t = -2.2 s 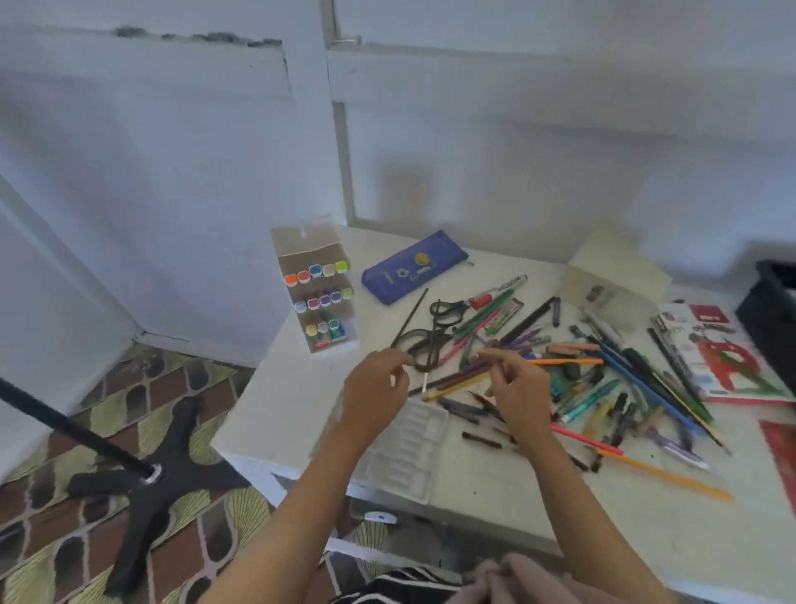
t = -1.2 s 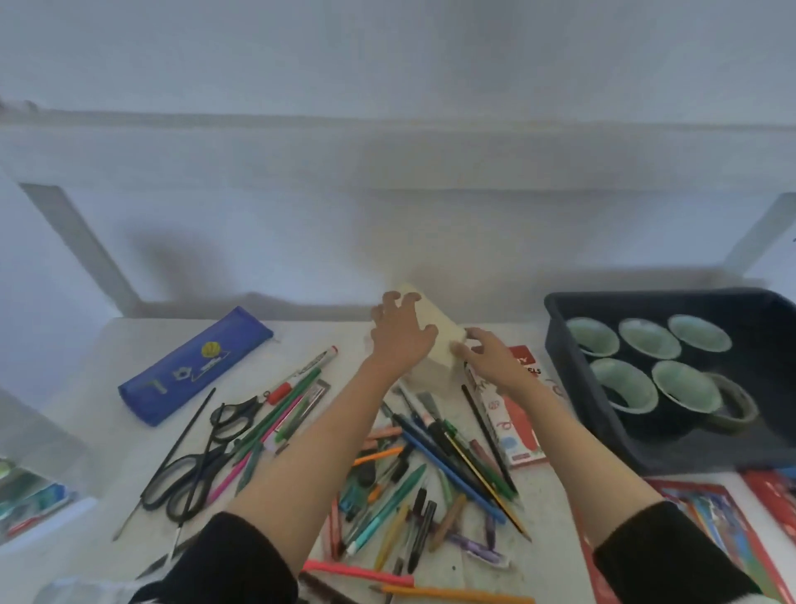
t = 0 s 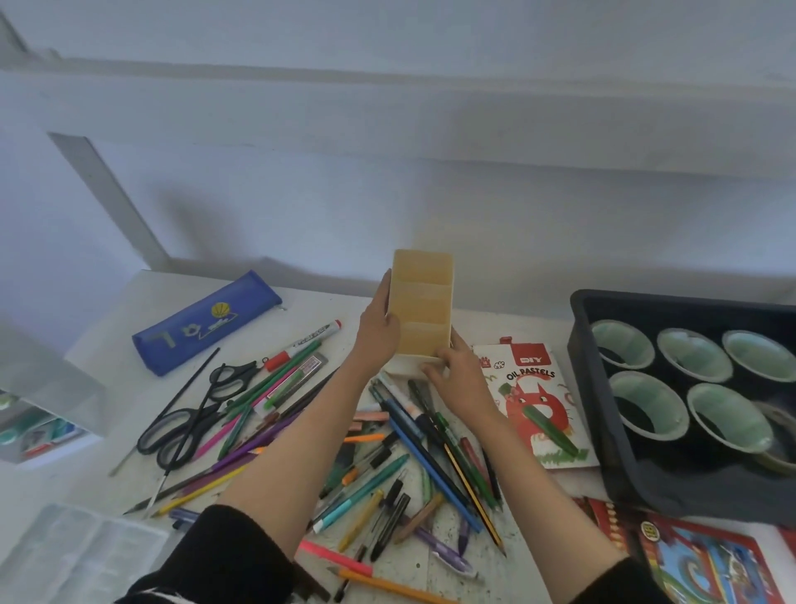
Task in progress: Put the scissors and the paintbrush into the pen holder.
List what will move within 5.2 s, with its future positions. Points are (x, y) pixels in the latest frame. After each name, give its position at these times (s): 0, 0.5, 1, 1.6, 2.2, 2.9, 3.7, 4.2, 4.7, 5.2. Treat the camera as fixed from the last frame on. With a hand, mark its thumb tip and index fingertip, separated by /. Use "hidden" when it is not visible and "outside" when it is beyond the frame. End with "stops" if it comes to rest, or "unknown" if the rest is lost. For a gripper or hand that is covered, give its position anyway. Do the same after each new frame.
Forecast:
cream tiered pen holder: (420, 309) (404, 323) (387, 335) stops
large black scissors: (187, 430) (187, 430) (187, 430) (193, 419) (155, 368) (300, 250) (353, 266) (379, 274) stops
small black scissors: (236, 377) (236, 377) (236, 377) (238, 372) (232, 326) (438, 217) (372, 260) (407, 274) stops
thin black paintbrush: (168, 408) (168, 408) (168, 408) (168, 408) hidden hidden hidden (174, 391) (161, 414) (151, 345)
black paintbrush with silver tip: (183, 440) (183, 440) (183, 440) (183, 440) (183, 440) hidden hidden (164, 411) (204, 404) (241, 273)
left hand: (388, 315)/(393, 271) (383, 330)/(388, 295) (138, 434)/(165, 407) (184, 424)/(177, 391) (116, 373)/(139, 327) (276, 264)/(272, 219) (254, 301)/(264, 286) (130, 434)/(143, 420) (120, 432)/(129, 431) (142, 318)/(137, 319)
right hand: (421, 364)/(424, 364) (412, 378)/(415, 369) (285, 396)/(274, 401) (241, 375)/(239, 352) (230, 329)/(225, 330) (421, 219)/(427, 198) (353, 269)/(341, 272) (210, 406)/(168, 398) (249, 392)/(212, 395) (244, 292)/(236, 283)

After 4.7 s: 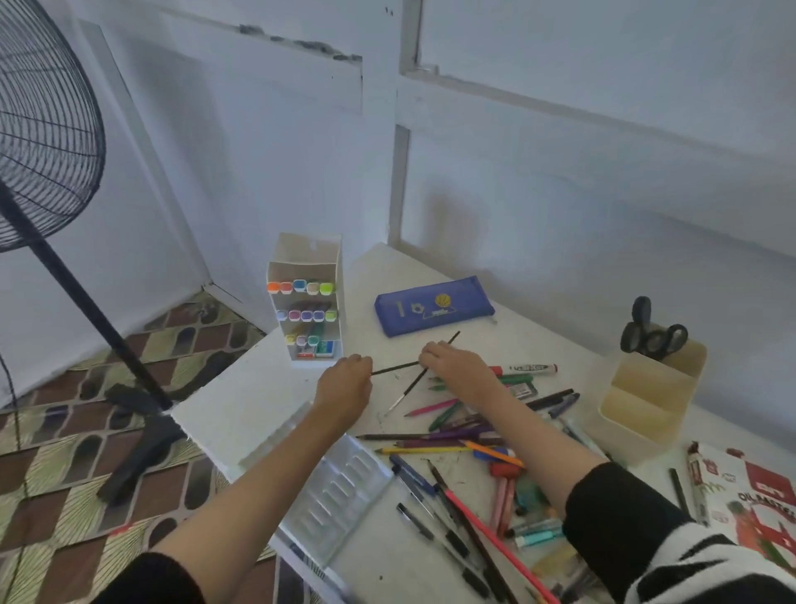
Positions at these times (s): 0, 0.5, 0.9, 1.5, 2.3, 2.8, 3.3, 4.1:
thin black paintbrush: (391, 369) (449, 318) (646, 273) (690, 319) hidden hidden hidden hidden
black paintbrush with silver tip: (420, 375) (542, 287) (781, 301) (787, 324) (720, 368) stops
left hand: (363, 369)/(365, 371) (453, 294)/(451, 294) (665, 226)/(660, 229) (712, 299)/(705, 301) (582, 365)/(599, 369) (481, 465)/(497, 436) (479, 466)/(499, 435) (498, 369)/(494, 366)
right hand: (457, 382)/(432, 371) (531, 304)/(534, 295) (768, 298)/(770, 290) outside/(780, 318) (738, 474)/(732, 450) (622, 550)/(625, 521) (627, 558)/(635, 525) (622, 489)/(628, 476)

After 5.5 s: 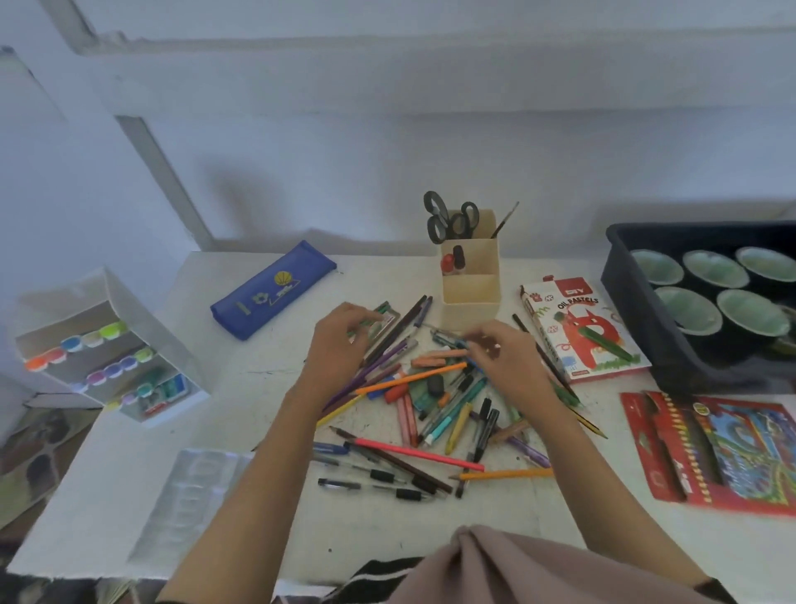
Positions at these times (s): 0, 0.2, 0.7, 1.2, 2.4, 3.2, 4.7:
white marker with blue cap: hidden (375, 393) (374, 390) (345, 357) (440, 237) (445, 250) (445, 250)
second red-capped marker: (397, 392) (397, 392) (393, 392) (393, 356) (478, 242) (470, 264) (470, 264)
left hand: (360, 328)/(382, 319) (325, 374)/(346, 366) (373, 400)/(378, 376) (338, 354)/(335, 351) (450, 236)/(447, 230) (311, 383)/(323, 367) (311, 368)/(299, 348)
right hand: (471, 344)/(459, 339) (448, 381)/(436, 380) (391, 395)/(385, 381) (397, 360)/(395, 355) (484, 239)/(487, 236) (451, 364)/(443, 364) (396, 311)/(385, 303)

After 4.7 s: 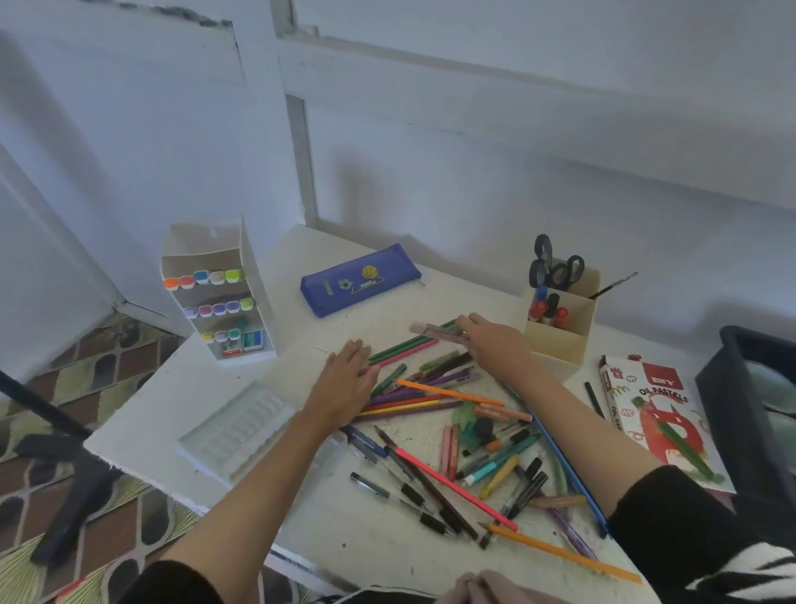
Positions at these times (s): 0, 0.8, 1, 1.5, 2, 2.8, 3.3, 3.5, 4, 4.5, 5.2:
small clear pencil lead case: (440, 333) (617, 289) (601, 298) (572, 311) stops
clear pen with black cap: (398, 502) (398, 502) (398, 502) (398, 502) (398, 502) (399, 499) (379, 432) (413, 375) (517, 318) (524, 344) (524, 344)
clear pen with black grip: (398, 483) (398, 483) (398, 483) (398, 483) (398, 483) (443, 426) (469, 393) (533, 347) (563, 325) (585, 362) (585, 362)
yellow-orange pencil: (562, 553) (562, 553) (562, 553) (562, 553) (562, 553) (562, 553) (562, 553) (562, 553) (562, 553) (562, 553) outside
left hand: (375, 364)/(367, 341) (388, 346)/(380, 333) (386, 349)/(379, 333) (384, 353)/(380, 335) (384, 389)/(397, 377) (358, 486)/(363, 475) (355, 390)/(365, 391) (379, 335)/(389, 335) (496, 300)/(503, 304) (493, 339)/(502, 344) (445, 399)/(456, 398)
right hand: (470, 338)/(461, 327) (599, 302)/(608, 296) (597, 293)/(591, 308) (601, 337)/(610, 321) (496, 433)/(490, 426) (390, 468)/(390, 467) (466, 401)/(467, 398) (520, 365)/(533, 347) (563, 322)/(564, 317) (586, 416)/(593, 397) outside/(534, 601)

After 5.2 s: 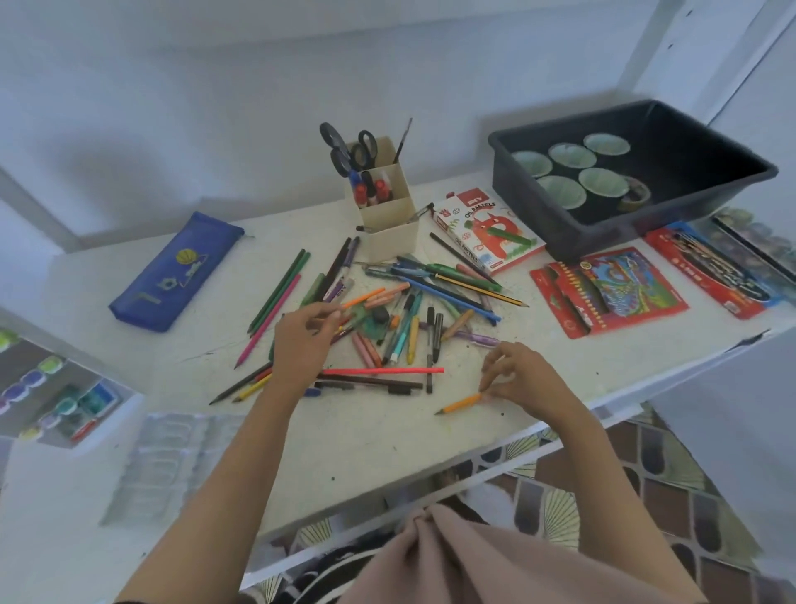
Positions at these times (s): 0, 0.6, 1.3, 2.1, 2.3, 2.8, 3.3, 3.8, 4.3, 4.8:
yellow-orange pencil: (483, 397) (462, 293) (444, 288) stops
black ballpoint pen: (363, 387) (363, 387) (365, 381) (354, 191) (368, 218) stops
slim black-capped pen: hidden hidden (383, 347) (408, 184) (390, 207) (367, 215) stops
clear pen with dark tip: hidden hidden hidden hidden hidden hidden hidden (381, 332) (364, 271) (372, 208)
grey pen with black cap: (430, 350) (430, 350) (430, 350) (430, 350) (430, 350) (430, 350) (430, 350) (426, 344) (423, 251) (415, 186)
left hand: (336, 314)/(344, 307) (313, 385)/(312, 377) (323, 373)/(329, 368) (328, 192)/(330, 184) (351, 206)/(356, 202) (349, 238)/(344, 216) (382, 339)/(382, 331) (389, 332)/(380, 333) (352, 261)/(354, 255) (363, 192)/(363, 187)
right hand: (480, 398)/(479, 395) (431, 284)/(433, 279) (385, 346)/(380, 347) (410, 170)/(406, 162) (394, 195)/(388, 191) (398, 220)/(386, 196) (419, 333)/(410, 328) (424, 348)/(416, 344) (420, 254)/(416, 244) (414, 171)/(410, 175)

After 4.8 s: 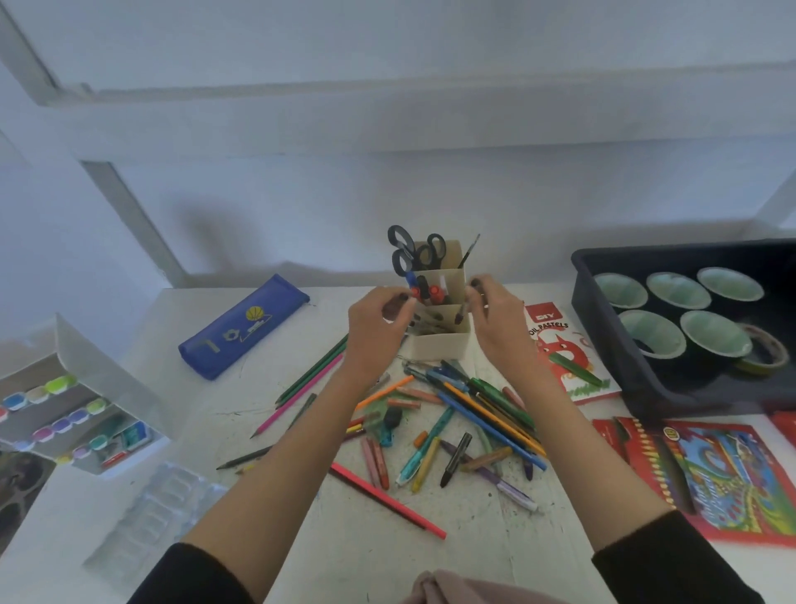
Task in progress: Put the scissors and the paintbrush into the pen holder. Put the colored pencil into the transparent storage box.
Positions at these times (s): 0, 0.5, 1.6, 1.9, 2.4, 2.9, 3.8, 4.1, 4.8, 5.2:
grey pen with black cap: (468, 303) (437, 324) hidden hidden hidden hidden hidden hidden hidden hidden
transparent plastic storage box: (159, 529) (159, 529) (159, 529) (159, 529) (159, 529) (168, 544) (183, 550) (166, 558) (161, 557) (155, 557)
blue oil pastel stick: (282, 514) (282, 514) (282, 514) (282, 514) (282, 514) (282, 514) (192, 558) (102, 564) (91, 560) (91, 562)
left hand: (410, 301)/(412, 295) (414, 315)/(414, 307) (339, 446)/(345, 422) (339, 452)/(346, 425) (336, 454)/(345, 433) (204, 522)/(203, 494) (140, 554)/(131, 489) (120, 568)/(133, 484) (133, 558)/(131, 484) (127, 561)/(127, 483)
right hand: (469, 289)/(465, 290) (458, 335)/(445, 321) (489, 444)/(486, 424) (488, 446)/(487, 425) (489, 448)/(487, 426) (486, 446)/(488, 427) (285, 479)/(282, 469) (218, 468)/(212, 451) (198, 480)/(205, 473) (207, 475)/(208, 468)

